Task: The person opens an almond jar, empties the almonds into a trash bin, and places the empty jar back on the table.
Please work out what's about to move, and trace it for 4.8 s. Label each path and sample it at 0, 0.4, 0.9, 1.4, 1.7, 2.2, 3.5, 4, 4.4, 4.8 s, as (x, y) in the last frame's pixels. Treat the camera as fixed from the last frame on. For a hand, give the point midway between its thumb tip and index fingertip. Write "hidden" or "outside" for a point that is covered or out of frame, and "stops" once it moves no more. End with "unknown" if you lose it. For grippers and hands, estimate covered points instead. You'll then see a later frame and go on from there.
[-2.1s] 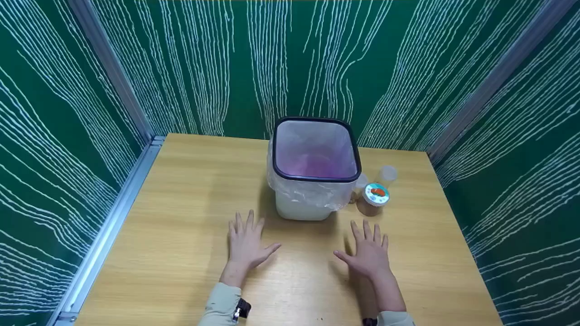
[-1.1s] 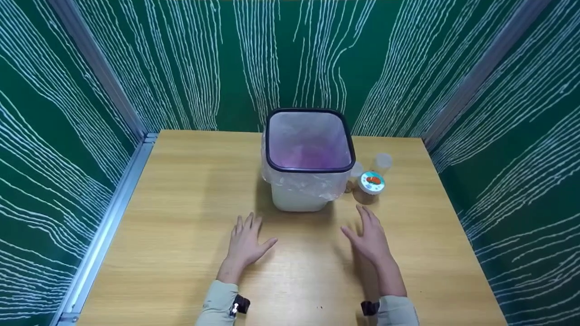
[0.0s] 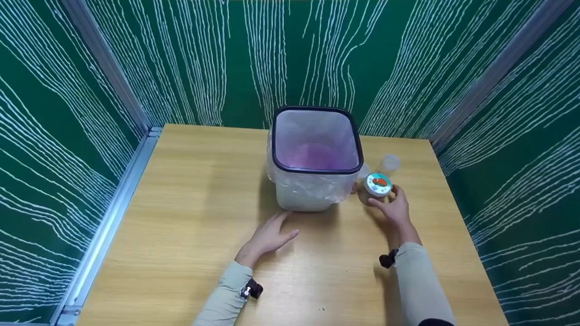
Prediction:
clear plastic almond jar: (373, 193) (373, 193) (374, 192) (376, 195) (378, 198) (367, 206) (342, 217) (334, 223) (326, 222) (324, 222)
round jar lid with colorful label: (379, 183) (378, 183) (378, 182) (380, 186) (382, 189) (369, 196) (340, 207) (328, 213) (319, 215) (313, 216)
left hand: (306, 219) (303, 219) (298, 224) (303, 227) (306, 229) (315, 230) (306, 220) (313, 216) (316, 214) (322, 216)
right hand: (393, 190) (388, 189) (384, 188) (388, 191) (389, 194) (376, 203) (354, 214) (344, 216) (337, 217) (334, 219)

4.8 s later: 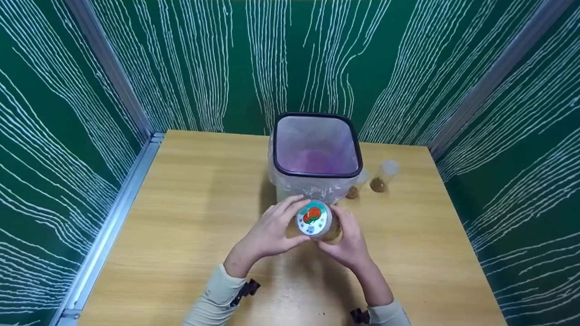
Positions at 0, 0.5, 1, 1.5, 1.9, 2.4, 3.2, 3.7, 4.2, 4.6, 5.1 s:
round jar lid with colorful label: (313, 218) (303, 223) (304, 228) (304, 229) (300, 230) (301, 228) (300, 230) (300, 227) (298, 227) (300, 225) (304, 222)
left hand: (322, 219) (322, 220) (324, 228) (324, 229) (320, 229) (320, 225) (316, 229) (313, 228) (315, 224) (317, 225) (318, 220)

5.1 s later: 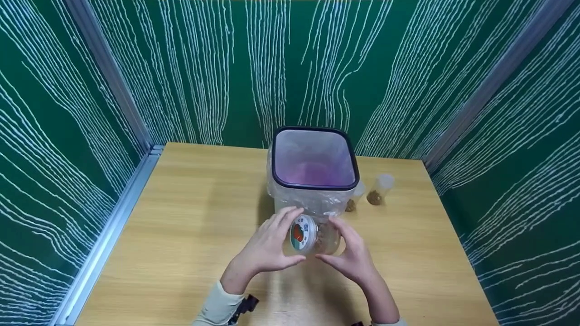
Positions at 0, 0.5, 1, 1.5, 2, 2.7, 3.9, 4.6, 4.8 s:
clear plastic almond jar: (321, 235) (322, 237) (322, 238) (321, 236) (319, 238) (315, 239) (313, 242) stops
round jar lid with colorful label: (302, 234) (304, 234) (304, 236) (302, 233) (301, 235) (297, 235) (295, 239) stops
left hand: (316, 232) (313, 235) (316, 235) (316, 234) (316, 236) (310, 238) (307, 239) (301, 238) (302, 238)
right hand: (334, 236) (336, 237) (336, 237) (335, 236) (332, 237) (330, 239) (327, 243) stops

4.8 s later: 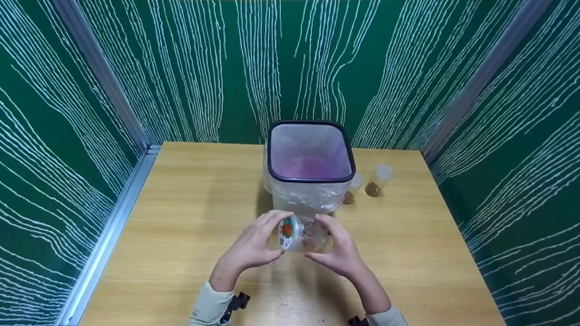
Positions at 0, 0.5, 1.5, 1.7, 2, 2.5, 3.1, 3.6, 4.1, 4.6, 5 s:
round jar lid with colorful label: (289, 233) (292, 230) (291, 233) (291, 232) (293, 233) (293, 236) (287, 238) (277, 241) (270, 244) (265, 245) (258, 248)
left hand: (300, 231) (303, 228) (304, 231) (304, 230) (303, 233) (305, 235) (303, 236) (292, 240) (285, 241) (280, 242) (271, 245)
right hand: (323, 234) (325, 233) (325, 236) (326, 236) (327, 237) (325, 238) (323, 241) (327, 243) (327, 242) (326, 244) (326, 247)

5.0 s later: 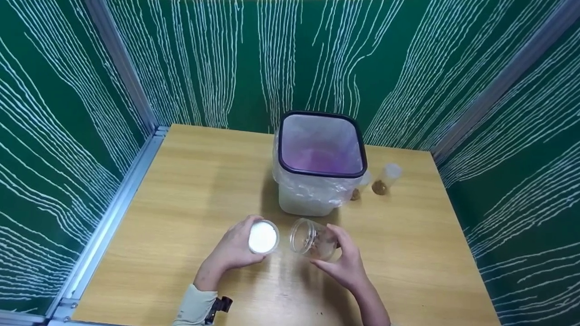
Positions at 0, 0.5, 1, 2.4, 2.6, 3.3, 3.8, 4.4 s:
round jar lid with colorful label: (263, 237) (253, 230) (244, 217) (233, 173) (231, 165) (226, 163) (229, 173) (229, 186)
left hand: (276, 236) (267, 228) (258, 214) (248, 172) (244, 164) (239, 163) (242, 173) (241, 184)

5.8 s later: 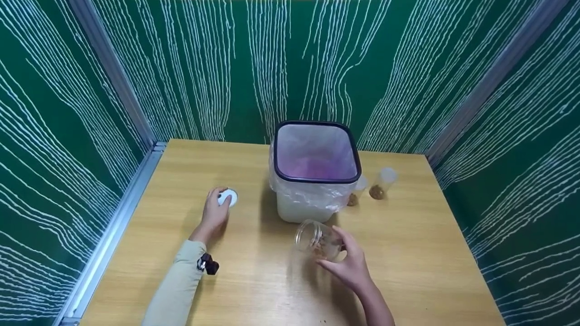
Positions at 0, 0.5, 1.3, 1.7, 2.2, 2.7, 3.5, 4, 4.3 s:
clear plastic almond jar: (319, 240) (326, 233) (330, 231) (333, 231) (330, 231) (332, 228) (370, 197) (388, 164) (387, 144)
left hand: (241, 190) (248, 180) (272, 148) (287, 141) (293, 141) (293, 146) stops
right hand: (337, 243) (344, 236) (348, 233) (350, 234) (348, 233) (350, 231) (388, 202) (405, 169) (404, 147)

